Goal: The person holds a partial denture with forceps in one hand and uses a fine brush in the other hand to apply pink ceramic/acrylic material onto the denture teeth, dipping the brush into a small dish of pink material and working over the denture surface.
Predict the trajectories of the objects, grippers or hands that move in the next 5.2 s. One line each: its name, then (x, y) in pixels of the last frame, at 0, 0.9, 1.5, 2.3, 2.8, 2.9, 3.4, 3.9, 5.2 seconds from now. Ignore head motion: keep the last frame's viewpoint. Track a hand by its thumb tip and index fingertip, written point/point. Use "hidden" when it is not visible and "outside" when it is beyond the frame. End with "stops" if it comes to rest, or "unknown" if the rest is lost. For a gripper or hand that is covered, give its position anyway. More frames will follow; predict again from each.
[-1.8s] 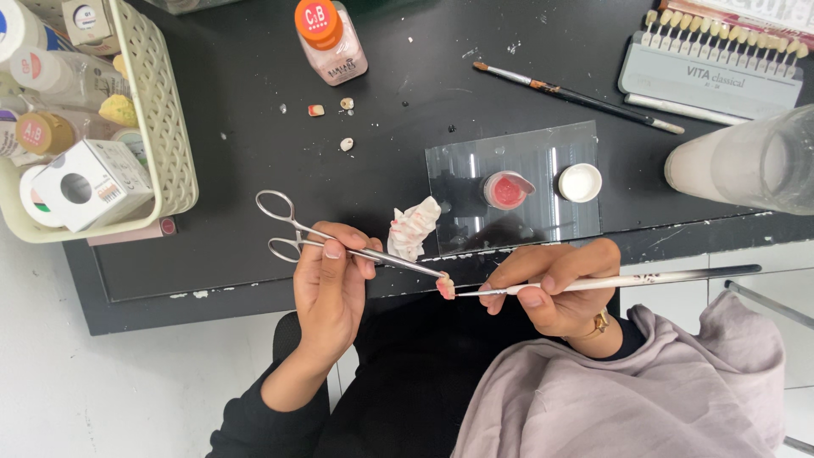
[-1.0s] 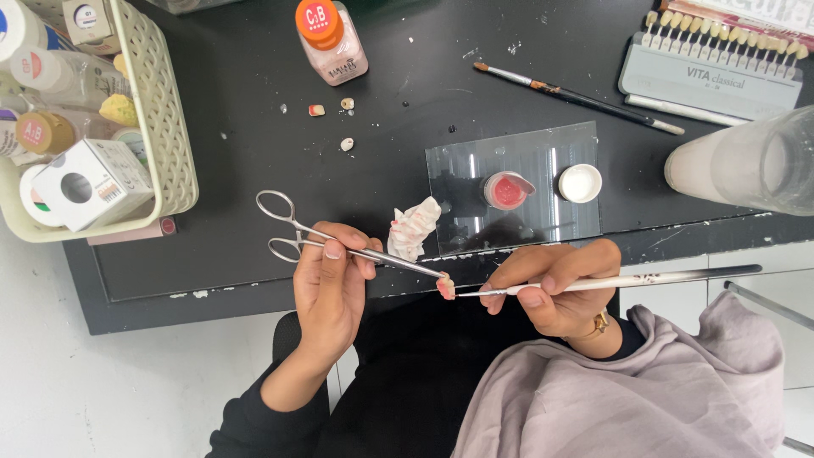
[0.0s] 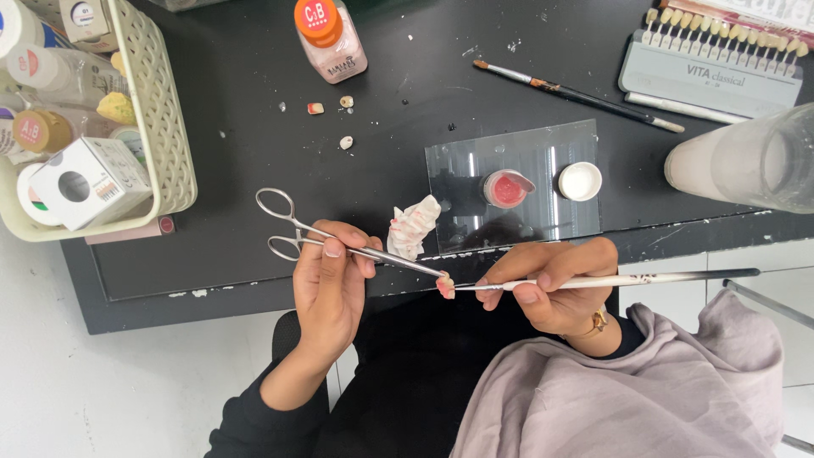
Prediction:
steel locking forceps: (360, 251) (353, 249) (343, 240) stops
pink and ivory partial denture: (445, 286) (446, 274) (440, 241) (442, 243) (442, 243) (442, 243) (441, 244) stops
white-handled fine brush: (607, 280) (626, 280) (593, 302) (541, 314) (541, 313) (542, 313) (540, 313) (538, 314) (546, 313)
left hand: (331, 245)/(358, 244) (322, 245)/(351, 248) (314, 244)/(342, 241) stops
right hand: (526, 285)/(553, 266) (584, 277)/(600, 256) (523, 280)/(559, 271) (489, 282)/(522, 283) stops

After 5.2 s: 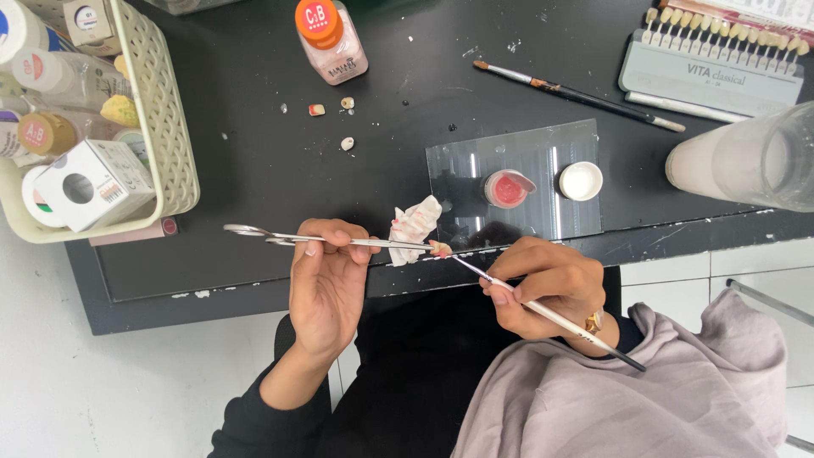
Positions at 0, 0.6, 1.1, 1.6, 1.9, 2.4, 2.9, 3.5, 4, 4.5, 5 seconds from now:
right hand: (490, 282)/(520, 286) (491, 283)/(521, 287) (494, 283)/(521, 290) (490, 283)/(517, 290) (489, 284)/(516, 291) (491, 283)/(518, 289) (493, 281)/(520, 288) (492, 281)/(519, 288) (492, 282)/(519, 289) (496, 282)/(522, 288) (513, 283)/(539, 288)

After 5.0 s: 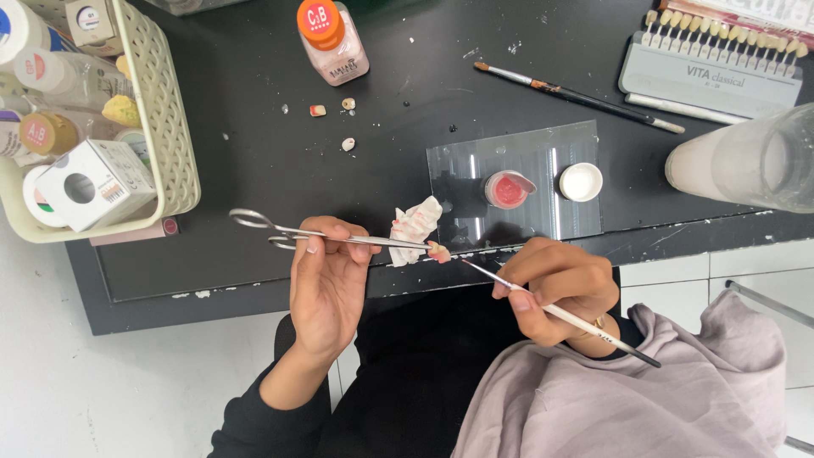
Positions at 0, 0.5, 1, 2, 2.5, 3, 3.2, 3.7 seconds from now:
steel locking forceps: (343, 238) (346, 237) (345, 238) (347, 236) (349, 236) (354, 240) (356, 246) (361, 253)
pink and ivory partial denture: (439, 253) (433, 261) (433, 261) (435, 259) (439, 260) (446, 224) (448, 222) (458, 227)
white-handled fine brush: (560, 313) (594, 320) (596, 308) (597, 310) (607, 301) (608, 303) stops
left hand: (312, 238)/(342, 239) (311, 235)/(344, 230) (309, 237)/(344, 231) (311, 235)/(345, 231) (314, 235)/(349, 230) (325, 247)/(354, 245) (331, 255)/(356, 254) (343, 263)/(368, 262)
right hand: (513, 284)/(539, 289) (535, 271)/(567, 282) (537, 236)/(567, 260) (535, 235)/(563, 259) (546, 230)/(567, 253) stops

